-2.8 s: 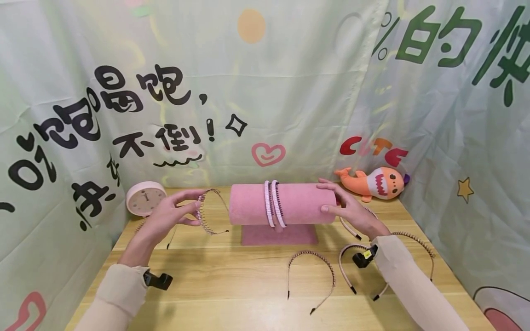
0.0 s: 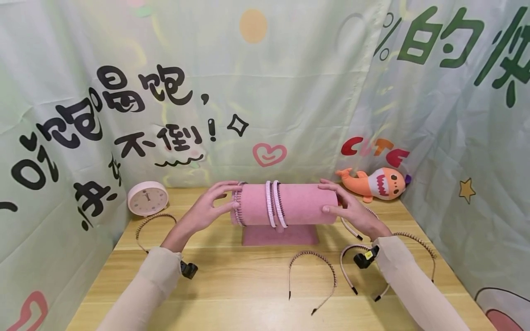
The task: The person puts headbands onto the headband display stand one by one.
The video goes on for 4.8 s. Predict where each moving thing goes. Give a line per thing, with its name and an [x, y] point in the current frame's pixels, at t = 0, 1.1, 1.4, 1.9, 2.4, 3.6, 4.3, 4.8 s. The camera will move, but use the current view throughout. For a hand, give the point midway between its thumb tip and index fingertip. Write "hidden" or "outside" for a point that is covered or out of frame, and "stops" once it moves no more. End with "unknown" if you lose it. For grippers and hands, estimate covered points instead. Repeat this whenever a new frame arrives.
thin pink toothed headband: [238, 204] [262, 205] stops
left hand: [244, 196] [268, 194] [269, 194] [268, 193] [253, 187] [159, 211] [150, 225] [146, 226]

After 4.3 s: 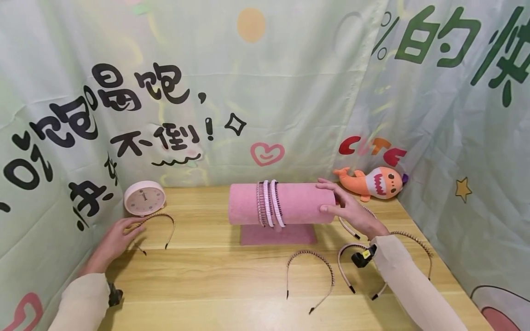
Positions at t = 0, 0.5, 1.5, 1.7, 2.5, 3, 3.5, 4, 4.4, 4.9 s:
thin pink toothed headband: [154, 232] [154, 231] [158, 232] [160, 232] [165, 229] [169, 231] [173, 233] [176, 236] [177, 239] [179, 239]
left hand: [146, 225] [143, 226] [146, 232] [147, 232] [153, 226] [156, 226] [158, 229] [160, 231] stops

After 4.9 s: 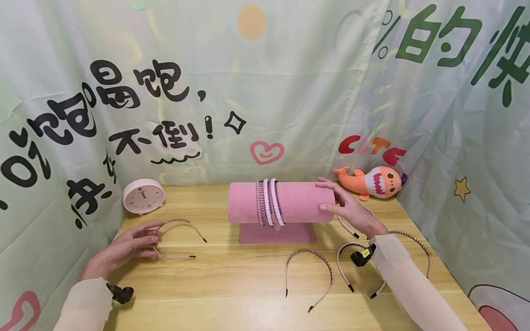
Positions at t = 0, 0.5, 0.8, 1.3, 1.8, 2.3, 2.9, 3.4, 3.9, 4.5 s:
thin pink toothed headband: [178, 238] [179, 234] [180, 234] [180, 233] [185, 228] [193, 217] [213, 208] [228, 205] [236, 205] [235, 206]
left hand: [161, 232] [163, 230] [164, 230] [165, 223] [171, 215] [184, 204] [208, 194] [225, 191] [235, 189] [235, 189]

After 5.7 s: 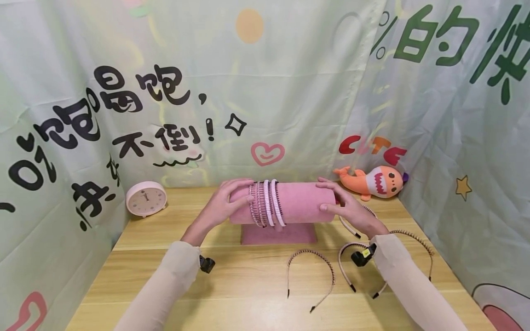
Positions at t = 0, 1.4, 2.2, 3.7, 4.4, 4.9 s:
pink headband display stand: [282, 211] [280, 210] [260, 213] [245, 215] stops
thin pink toothed headband: [255, 204] [213, 210] stops
left hand: [257, 190] [243, 193] [220, 195] [203, 198] stops
right hand: [323, 196] [323, 195] [300, 196] [318, 226] [321, 252] [317, 257]

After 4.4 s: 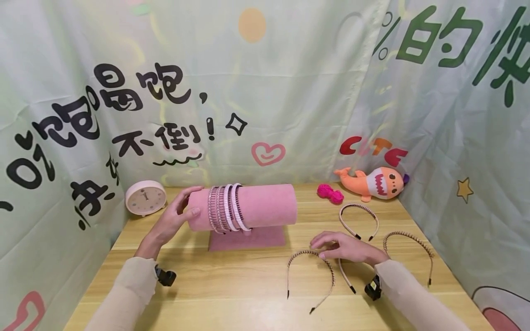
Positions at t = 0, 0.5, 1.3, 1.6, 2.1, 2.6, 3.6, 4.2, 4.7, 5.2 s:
thin pink toothed headband: [311, 275] [311, 273] [314, 271] [319, 264] [317, 267] [318, 267] [319, 248] [319, 214] [313, 203] [303, 201]
right hand: [321, 253] [317, 258] [318, 257] [320, 248] [323, 246] [324, 245] [338, 234] [335, 206] [325, 194] [312, 193]

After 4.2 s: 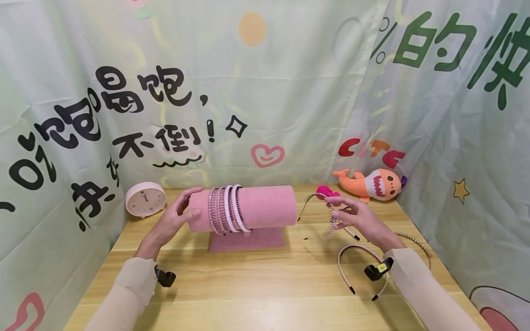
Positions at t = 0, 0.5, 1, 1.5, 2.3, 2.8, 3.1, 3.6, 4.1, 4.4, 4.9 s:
thin pink toothed headband: [319, 215] [312, 204] [303, 202] [294, 205] [291, 205] [281, 206] [274, 206] [266, 207] [262, 208] stops
right hand: [334, 207] [325, 195] [311, 194] [298, 195] [297, 196] [287, 196] [280, 196] [270, 196] [266, 195] [265, 196] [269, 193]

